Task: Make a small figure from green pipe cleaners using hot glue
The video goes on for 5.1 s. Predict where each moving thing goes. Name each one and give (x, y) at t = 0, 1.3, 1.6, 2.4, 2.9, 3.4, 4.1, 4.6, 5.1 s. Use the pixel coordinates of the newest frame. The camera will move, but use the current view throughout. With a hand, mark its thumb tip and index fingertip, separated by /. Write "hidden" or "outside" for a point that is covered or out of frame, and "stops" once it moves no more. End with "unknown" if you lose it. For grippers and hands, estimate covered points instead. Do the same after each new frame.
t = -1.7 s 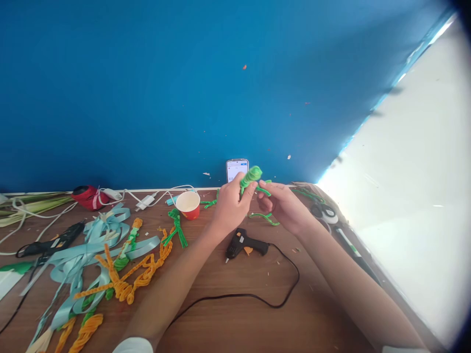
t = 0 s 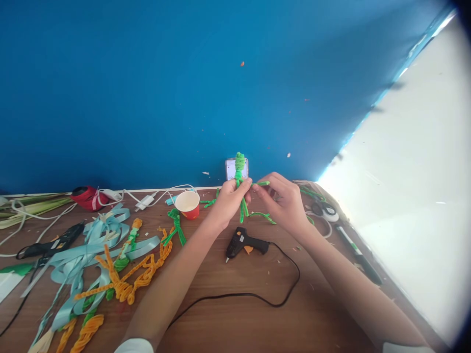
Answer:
green pipe cleaner figure: (240, 176) (241, 173) (248, 174) (237, 168) (252, 177) (251, 175) (241, 173) (242, 173) (245, 172)
right hand: (256, 188)/(255, 194) (255, 188)/(253, 183) (256, 187)/(265, 200) (254, 187)/(254, 181) (257, 185)/(262, 198) (257, 186)/(259, 197) (254, 194)/(257, 199) (256, 190)/(254, 192) (260, 185)/(261, 190)

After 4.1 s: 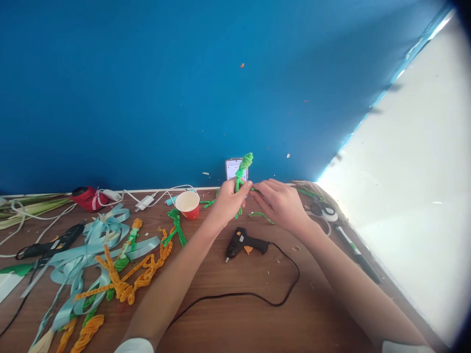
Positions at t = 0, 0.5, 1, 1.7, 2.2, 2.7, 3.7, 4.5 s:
green pipe cleaner figure: (241, 174) (242, 173) (246, 172) (251, 177) (239, 174) (268, 191) (248, 173) (242, 171)
left hand: (253, 181)/(247, 191) (254, 180)/(249, 192) (257, 181)/(252, 193) (260, 187)/(257, 194) (254, 182)/(249, 192) (260, 197)/(259, 198) (258, 185)/(255, 194) (255, 182)/(249, 195)
right hand: (254, 194)/(257, 199) (256, 190)/(254, 192) (260, 185)/(261, 190) (261, 183)/(259, 184) (257, 189)/(254, 192) (262, 188)/(275, 199) (260, 190)/(260, 197) (261, 192)/(254, 192)

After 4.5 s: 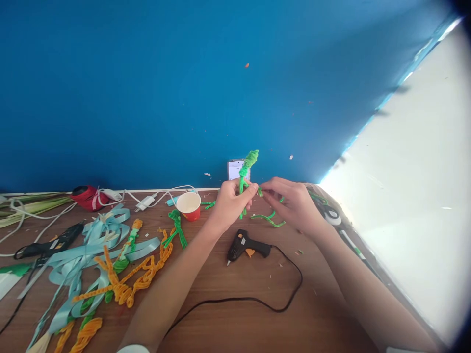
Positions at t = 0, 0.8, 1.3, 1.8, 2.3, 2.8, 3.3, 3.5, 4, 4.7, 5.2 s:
green pipe cleaner figure: (245, 173) (256, 179) (245, 170) (258, 182) (254, 176) (247, 171) (248, 170) (247, 170) (254, 175) (250, 169) (237, 169)
left hand: (259, 184)/(252, 197) (261, 191)/(256, 198) (261, 185)/(256, 194) (260, 191)/(255, 198) (260, 189)/(255, 195) (261, 185)/(254, 195) (263, 185)/(256, 195) (260, 186)/(254, 195) (262, 193)/(257, 198) (257, 179)/(261, 194) (248, 174)/(263, 168)
right hand: (264, 194)/(257, 194) (265, 187)/(269, 199) (264, 189)/(264, 189) (264, 191)/(262, 196) (266, 188)/(267, 196) (268, 195)/(261, 192) (263, 200)/(261, 195) (261, 200)/(260, 196) (266, 196)/(267, 209) (267, 185)/(271, 199) (249, 200)/(244, 203)

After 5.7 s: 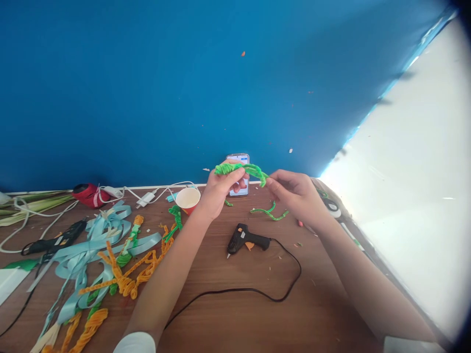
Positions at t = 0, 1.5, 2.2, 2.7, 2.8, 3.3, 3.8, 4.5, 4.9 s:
green pipe cleaner figure: (241, 171) (252, 182) (261, 184) (254, 178) (259, 181) (266, 194) (267, 184) (262, 176) (250, 184)
left hand: (246, 169)/(245, 170) (256, 187)/(253, 194) (255, 181)/(254, 193) (255, 180)/(253, 195) (255, 181)/(254, 194) (257, 187)/(260, 183) (257, 182)/(254, 194) (256, 189)/(255, 183) (259, 185)/(253, 188)
right hand: (266, 180)/(269, 194) (263, 186)/(260, 189) (266, 186)/(263, 191) (263, 186)/(258, 189) (262, 185)/(260, 190) (263, 185)/(264, 196) (261, 190)/(266, 197) (261, 185)/(265, 193) (263, 188)/(266, 196)

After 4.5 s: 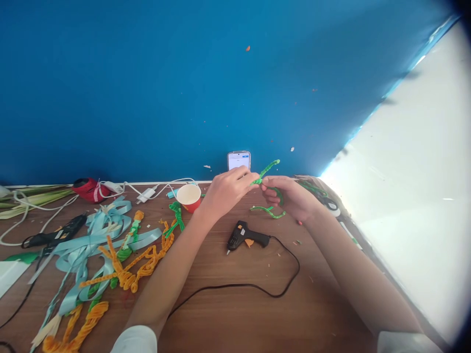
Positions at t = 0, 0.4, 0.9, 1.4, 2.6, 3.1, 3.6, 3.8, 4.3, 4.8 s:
green pipe cleaner figure: (263, 174) (251, 182) (256, 186) (268, 193) (257, 172) (255, 172) (250, 194) (251, 174) (262, 171) (243, 201)
left hand: (257, 186)/(257, 181) (261, 182)/(254, 186) (262, 180)/(255, 190) (265, 195)/(256, 186) (256, 184)/(260, 179) (251, 182)/(252, 182) (261, 181)/(261, 194) (257, 178)/(258, 185) (255, 184)/(258, 184) (254, 191)/(251, 205)
right hand: (262, 182)/(266, 191) (264, 186)/(268, 194) (267, 192)/(267, 199) (267, 185)/(272, 194) (260, 181)/(264, 188) (260, 184)/(260, 191) (266, 188)/(261, 182) (266, 180)/(260, 181) (260, 186)/(261, 197) (259, 196)/(257, 198)

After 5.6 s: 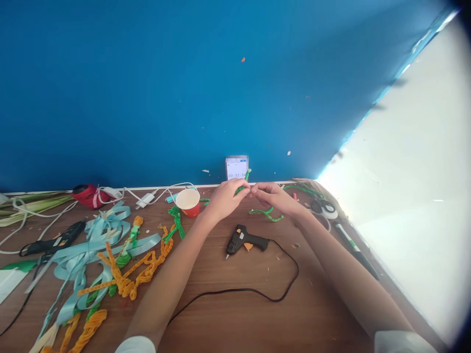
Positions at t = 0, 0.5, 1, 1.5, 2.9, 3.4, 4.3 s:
green pipe cleaner figure: (245, 183) (240, 198) (238, 196) (243, 199) (242, 202) (238, 197) (237, 196)
left hand: (248, 190)/(251, 192) (240, 204)/(241, 210) (241, 201)/(242, 203) (242, 206)/(246, 208) (244, 205)/(246, 204) (241, 204)/(241, 208) (238, 203)/(241, 204)
right hand: (252, 190)/(251, 198) (246, 207)/(245, 212) (246, 200)/(248, 206) (247, 206)/(247, 212) (246, 205)/(247, 210) (246, 205)/(244, 209) (248, 202)/(243, 198)

